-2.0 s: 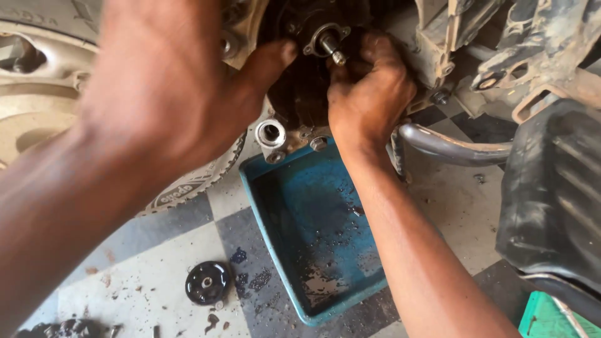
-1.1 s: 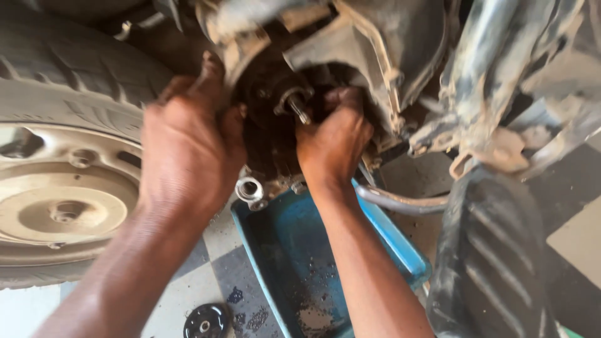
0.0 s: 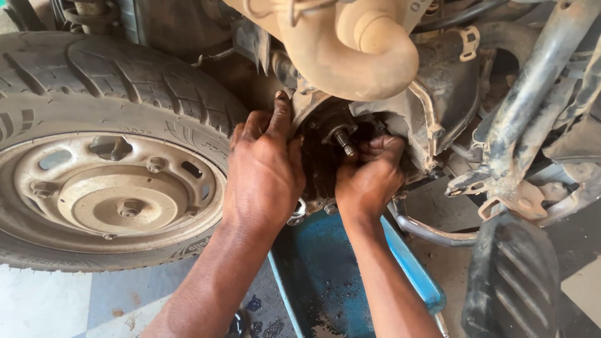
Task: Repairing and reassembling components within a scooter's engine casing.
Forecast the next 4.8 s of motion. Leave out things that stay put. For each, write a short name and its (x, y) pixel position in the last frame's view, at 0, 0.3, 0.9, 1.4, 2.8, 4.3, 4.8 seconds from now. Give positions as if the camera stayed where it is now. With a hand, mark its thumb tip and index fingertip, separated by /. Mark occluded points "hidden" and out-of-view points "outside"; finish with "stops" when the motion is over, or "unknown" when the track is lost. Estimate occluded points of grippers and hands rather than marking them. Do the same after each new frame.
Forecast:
left hand: (293, 143)/(281, 93) (291, 141)/(279, 91) (286, 142)/(276, 87) (285, 140)/(274, 89) (282, 153)/(278, 133) (254, 134)/(249, 135) (289, 178)/(260, 138)
right hand: (354, 158)/(370, 144) (352, 156)/(359, 140) (350, 164)/(364, 144) (357, 159)/(355, 150) (328, 139)/(351, 130) unknown

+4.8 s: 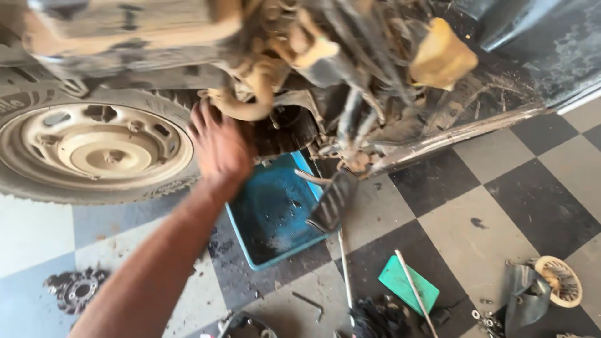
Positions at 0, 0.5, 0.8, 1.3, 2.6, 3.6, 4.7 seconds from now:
metal pliers: (342, 276) (333, 246) (314, 158) (313, 154) (310, 150) (321, 158) (303, 148)
left hand: (247, 131)/(229, 105) (297, 139)/(302, 130) (306, 138)/(307, 134) (305, 154)/(309, 146) (300, 127)/(292, 132) (295, 139)/(292, 132) (310, 132)/(300, 127)

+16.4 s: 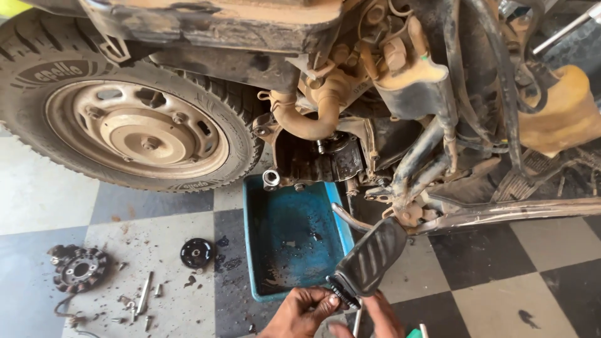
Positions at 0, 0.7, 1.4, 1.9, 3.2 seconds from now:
black toothed sprocket: (343, 292) (301, 280) (264, 232) (230, 233) (230, 236)
left hand: (336, 301)/(339, 312) (295, 291)/(306, 275) (271, 244)/(271, 233) (232, 247)/(226, 227) (220, 247)/(220, 228)
right hand: (339, 323)/(358, 283) (300, 291)/(309, 277) (301, 250)/(303, 245) (329, 160)/(342, 151) (331, 148)/(331, 155)

